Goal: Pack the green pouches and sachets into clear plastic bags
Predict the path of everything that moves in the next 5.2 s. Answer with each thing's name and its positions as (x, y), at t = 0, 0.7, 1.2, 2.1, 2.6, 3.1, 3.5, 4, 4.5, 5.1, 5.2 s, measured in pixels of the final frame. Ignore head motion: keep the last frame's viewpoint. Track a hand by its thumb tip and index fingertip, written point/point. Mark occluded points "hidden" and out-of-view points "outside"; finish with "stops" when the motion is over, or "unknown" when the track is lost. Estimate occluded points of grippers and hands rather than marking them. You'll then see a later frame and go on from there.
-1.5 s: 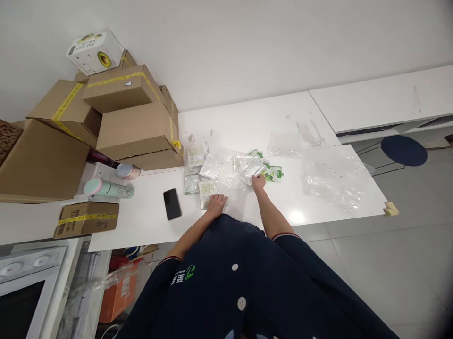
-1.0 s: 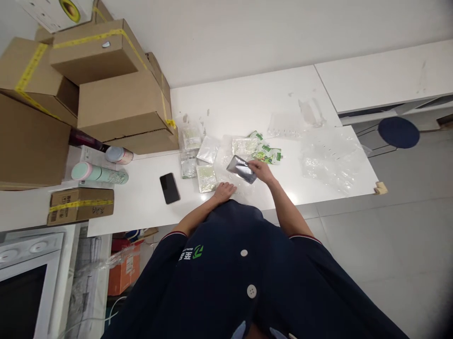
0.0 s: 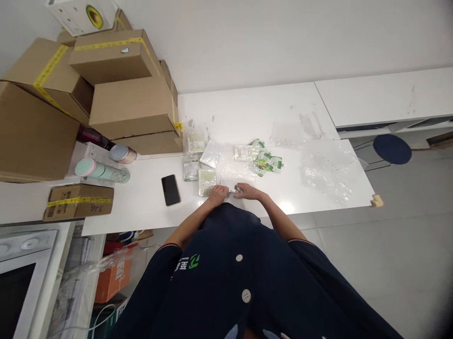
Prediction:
silver foil sachet: (231, 187) (234, 178) (236, 182) (236, 188) (235, 193) (227, 192) (229, 191) (214, 153) (218, 156) stops
clear plastic bag: (234, 172) (233, 171) (236, 175) (239, 188) (235, 193) (226, 192) (228, 191) (214, 153) (217, 156) stops
clear plastic bag: hidden hidden hidden hidden hidden hidden hidden hidden (330, 163) (323, 159) (317, 159)
left hand: (225, 191)/(227, 192) (226, 187)/(232, 178) (229, 185)/(231, 182) (234, 191)/(233, 185) (239, 184)/(237, 185) (232, 180)/(224, 181) (226, 181)/(223, 180) (218, 160)/(216, 160) (218, 164)/(225, 170) (221, 174)/(227, 179) (229, 172)/(233, 177)
right hand: (235, 195)/(235, 183) (241, 172)/(241, 169) (247, 188)/(241, 181) (252, 183)/(260, 178) (242, 176)/(241, 182) (241, 181)/(234, 188) (233, 177)/(237, 180) (262, 165)/(261, 166) (319, 175)/(315, 175) (322, 166)/(329, 158) (320, 162)/(327, 154)

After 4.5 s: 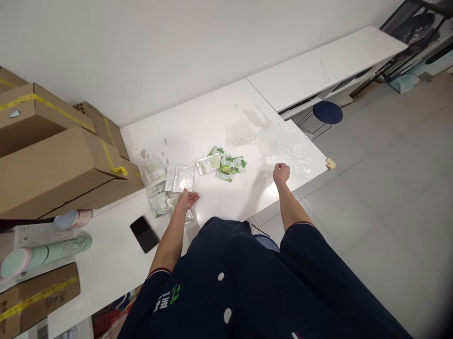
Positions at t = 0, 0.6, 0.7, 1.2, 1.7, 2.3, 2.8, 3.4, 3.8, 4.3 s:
green spouted pouch: (225, 173) (225, 173) (225, 173) (226, 172) (228, 171) (214, 203) (209, 212) (208, 207) (212, 199) (213, 201)
clear plastic bag: (282, 151) (277, 147) (270, 151) (220, 179) (210, 179) (210, 196) (208, 198) (206, 194) (208, 189) (210, 194)
left hand: (186, 188)/(195, 191) (191, 198)/(199, 201) (197, 194)/(204, 197) (206, 183)/(204, 179) (205, 198)/(199, 191) (203, 212)/(194, 203) (200, 209)/(197, 205) (200, 205)/(202, 204) (203, 207)/(205, 196) (206, 208)/(209, 202)
right hand: (278, 165)/(276, 165) (278, 155)/(281, 145) (273, 154)/(276, 145) (224, 199)/(221, 199) (231, 176)/(231, 177) (220, 194)/(221, 193) (215, 205)/(216, 202) (222, 206)/(213, 203) (215, 192)/(217, 186) (227, 203)/(220, 197)

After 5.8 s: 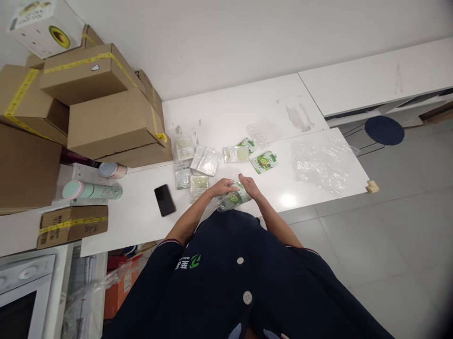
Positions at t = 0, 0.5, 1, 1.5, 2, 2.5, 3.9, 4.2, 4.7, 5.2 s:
green spouted pouch: (234, 195) (229, 200) (211, 181) stops
green spouted pouch: (263, 162) (263, 162) (263, 162) (263, 162) (263, 162) (263, 162) (260, 197) (249, 197) (240, 195) (238, 192)
clear plastic bag: (233, 195) (228, 200) (211, 181) stops
clear plastic bag: hidden hidden hidden (317, 162) (280, 152) (235, 170) (250, 179) (254, 180) (252, 179) (250, 175)
left hand: (239, 190)/(232, 191) (234, 192)/(233, 192) (230, 194)/(233, 191) (226, 195)/(234, 187) (241, 176)/(237, 174) (221, 171)/(219, 159) (231, 194)/(225, 197) (230, 196)/(229, 199) (233, 199)/(229, 202) (232, 192)/(227, 197)
right hand: (239, 175)/(243, 186) (232, 178)/(226, 190) (246, 188)/(249, 191) (297, 176)/(303, 170) (271, 175)/(267, 175) (251, 188)/(250, 186) (262, 194)/(263, 194) (252, 193)/(252, 193) (240, 197)/(241, 188) (246, 197)/(238, 190)

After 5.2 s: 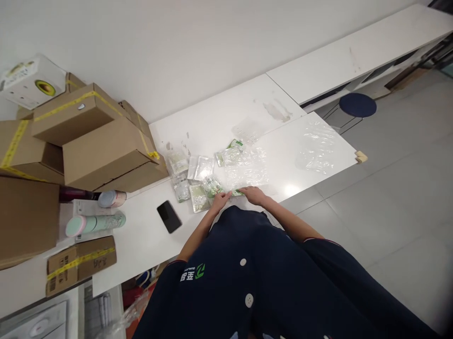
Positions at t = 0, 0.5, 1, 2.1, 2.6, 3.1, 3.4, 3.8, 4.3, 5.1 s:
green spouted pouch: (238, 192) (243, 179) (245, 179) (248, 171) (252, 182) (241, 194) (236, 200) (238, 187) (237, 182) (238, 176)
clear plastic bag: (245, 172) (253, 166) (256, 163) (253, 165) (258, 174) (244, 186) (236, 196) (237, 183) (238, 178) (238, 176)
clear plastic bag: (316, 146) (316, 146) (316, 146) (316, 146) (316, 146) (316, 146) (316, 146) (316, 146) (316, 146) (290, 153)
left hand: (232, 193)/(228, 199) (236, 193)/(240, 185) (238, 184)/(241, 179) (240, 176)/(242, 167) (247, 188)/(243, 186) (239, 188)/(236, 172) (233, 195)/(235, 189) (228, 182)/(225, 182) (232, 191)/(230, 181) (226, 165)/(224, 160)
right hand: (247, 194)/(238, 190) (242, 175)/(241, 169) (254, 187)/(246, 177) (251, 174)/(253, 167) (263, 175)/(260, 178) (249, 177)/(252, 175) (241, 196)/(243, 195) (234, 176)/(237, 174) (234, 172)/(234, 171) (269, 171)/(266, 169)

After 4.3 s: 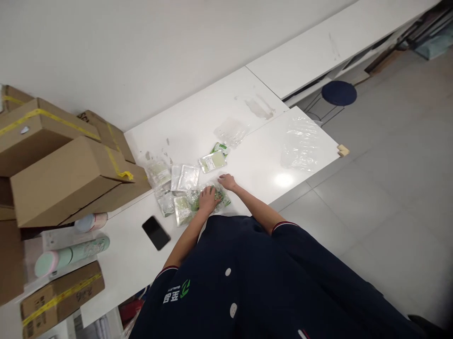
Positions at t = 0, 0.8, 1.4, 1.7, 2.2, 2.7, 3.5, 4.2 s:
pale green labelled sachet: (212, 162) (212, 162) (217, 164) (236, 176) (247, 181) (246, 180) (242, 181) (244, 184)
clear plastic bag: (300, 141) (275, 155) (252, 161) (253, 157) (251, 165) (249, 163) (244, 170) (241, 175)
left hand: (219, 199)/(217, 189) (211, 173)/(208, 168) (210, 166)/(209, 165) (229, 174)/(229, 174) (227, 189)/(232, 182) (232, 188)/(235, 190) (231, 178)/(233, 172) (233, 186)/(235, 185)
right hand: (220, 179)/(220, 178) (256, 175)/(253, 173) (236, 195)/(233, 190) (248, 179)/(246, 171) (251, 180)/(253, 180) (248, 198)/(247, 183) (249, 178)/(249, 174) (252, 184)/(250, 183)

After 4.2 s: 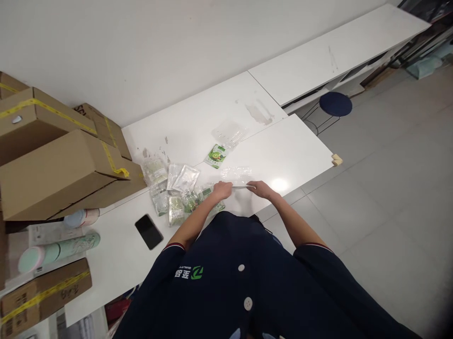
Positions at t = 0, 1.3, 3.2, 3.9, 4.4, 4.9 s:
pale green labelled sachet: (239, 186) (237, 183) (200, 175) (201, 170) stops
green spouted pouch: (216, 155) (216, 155) (217, 164) (249, 184) (266, 179) (250, 183)
clear plastic bag: (237, 178) (236, 183) (200, 175) (201, 170) stops
clear plastic bag: (228, 134) (228, 134) (228, 134) (230, 132) (228, 155) (232, 173)
right hand: (247, 187)/(245, 186) (239, 167)/(241, 166) (215, 168)/(212, 162) (251, 183)/(253, 182) (271, 178)/(271, 179) (254, 179)/(250, 181)

